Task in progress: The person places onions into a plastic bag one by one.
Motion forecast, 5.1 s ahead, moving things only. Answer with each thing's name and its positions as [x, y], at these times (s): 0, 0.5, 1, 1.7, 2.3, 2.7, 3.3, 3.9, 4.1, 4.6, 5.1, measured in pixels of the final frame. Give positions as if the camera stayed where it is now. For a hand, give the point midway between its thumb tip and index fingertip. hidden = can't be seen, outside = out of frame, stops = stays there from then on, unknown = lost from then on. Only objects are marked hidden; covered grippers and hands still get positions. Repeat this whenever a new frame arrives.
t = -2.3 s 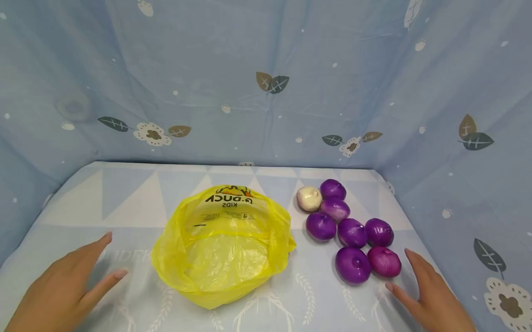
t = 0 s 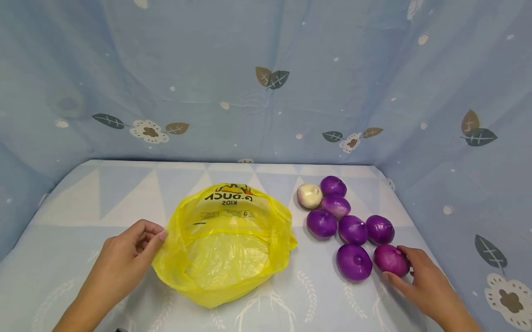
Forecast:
reddish-magenta onion: [391, 261] [386, 247] [353, 230] [282, 215] [222, 221] [203, 221] [204, 216] stops
right hand: [390, 263] [383, 252] [351, 234] [281, 218] [220, 224] [203, 223] [203, 218] [203, 217] [203, 217] [204, 216] [208, 218]

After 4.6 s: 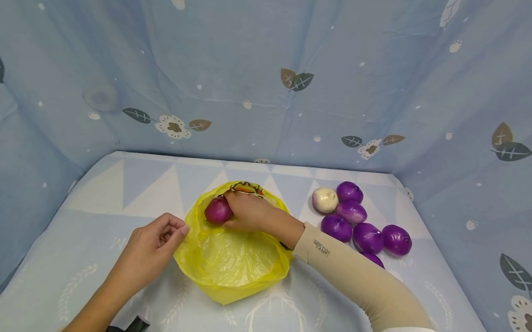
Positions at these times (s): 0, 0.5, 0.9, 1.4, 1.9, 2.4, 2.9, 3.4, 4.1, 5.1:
right hand: [221, 212] [226, 215] [246, 223] [300, 237] [352, 248] [366, 262] [364, 271] [363, 270] [367, 265] [348, 250]

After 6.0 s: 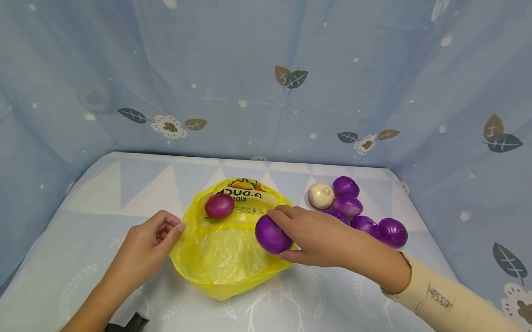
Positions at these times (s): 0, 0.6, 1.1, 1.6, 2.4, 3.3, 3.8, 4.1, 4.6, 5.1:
large purple onion: [274, 233] [251, 214] [248, 214] [248, 214] [247, 212] [247, 209] stops
right hand: [272, 236] [250, 218] [246, 217] [246, 215] [245, 213] [247, 211] [249, 212] [252, 208] [268, 209] [289, 218]

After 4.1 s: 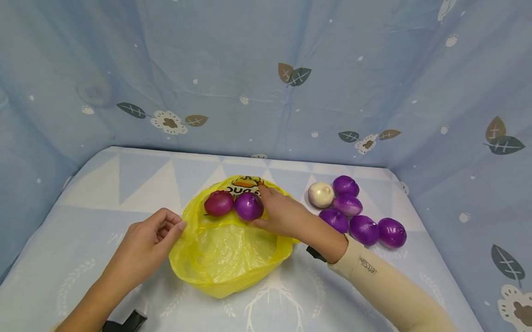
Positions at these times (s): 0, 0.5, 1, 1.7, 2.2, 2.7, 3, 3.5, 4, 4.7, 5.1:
right hand: [253, 206] [268, 207] [290, 217] [334, 220] [359, 226] [363, 227] [362, 230] [358, 230] [358, 228] [363, 234] [362, 236]

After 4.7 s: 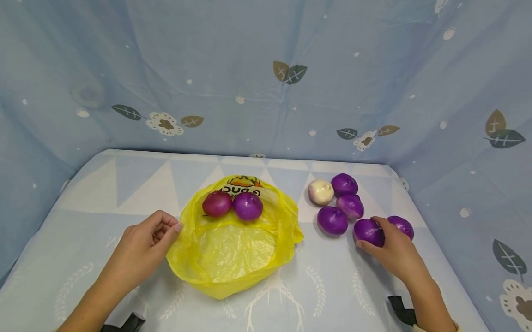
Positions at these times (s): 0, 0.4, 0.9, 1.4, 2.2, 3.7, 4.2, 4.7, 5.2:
purple onion: [368, 234] [368, 236] [363, 237] [352, 237] [335, 231] [276, 211] [259, 227] stops
right hand: [363, 232] [361, 234] [356, 235] [345, 235] [328, 230] [269, 213] [254, 227] stops

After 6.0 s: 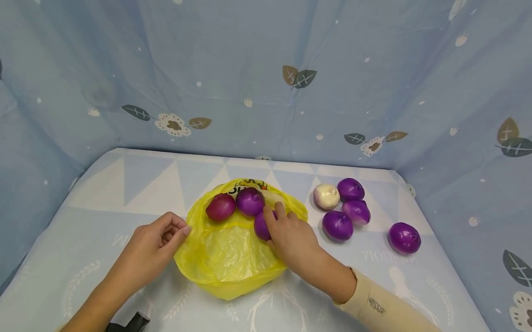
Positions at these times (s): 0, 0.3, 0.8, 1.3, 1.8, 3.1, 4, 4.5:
purple onion: [267, 226] [267, 226] [271, 218] stops
right hand: [264, 227] [265, 225] [278, 224] [278, 235] [268, 239] [352, 220] [398, 233] [398, 236]

